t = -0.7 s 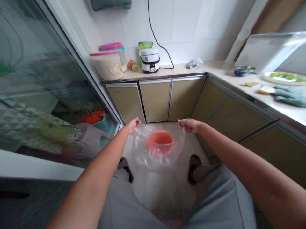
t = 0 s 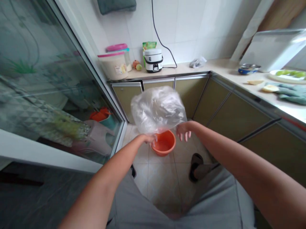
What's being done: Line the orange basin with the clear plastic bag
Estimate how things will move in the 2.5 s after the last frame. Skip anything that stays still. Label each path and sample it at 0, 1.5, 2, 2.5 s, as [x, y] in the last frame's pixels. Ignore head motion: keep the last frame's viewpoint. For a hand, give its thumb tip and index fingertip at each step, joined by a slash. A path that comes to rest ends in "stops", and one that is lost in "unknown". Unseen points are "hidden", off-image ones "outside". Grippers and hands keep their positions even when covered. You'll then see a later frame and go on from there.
clear plastic bag: [158, 111] [163, 132] [162, 131] [161, 135]
left hand: [156, 128]/[157, 135] [149, 126]/[149, 123] [154, 127]/[152, 125] [147, 133]/[145, 129]

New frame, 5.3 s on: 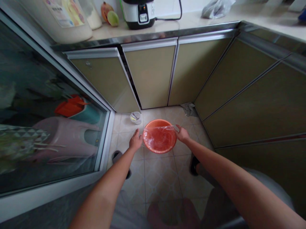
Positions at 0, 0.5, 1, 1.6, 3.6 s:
left hand: [141, 135]/[139, 129] [144, 129]/[143, 128] [143, 122]/[145, 125] [144, 124]/[144, 125] [158, 155]/[158, 148]
right hand: [175, 129]/[176, 125] [176, 127]/[175, 125] [174, 122]/[174, 124] [173, 124]/[174, 124] unknown

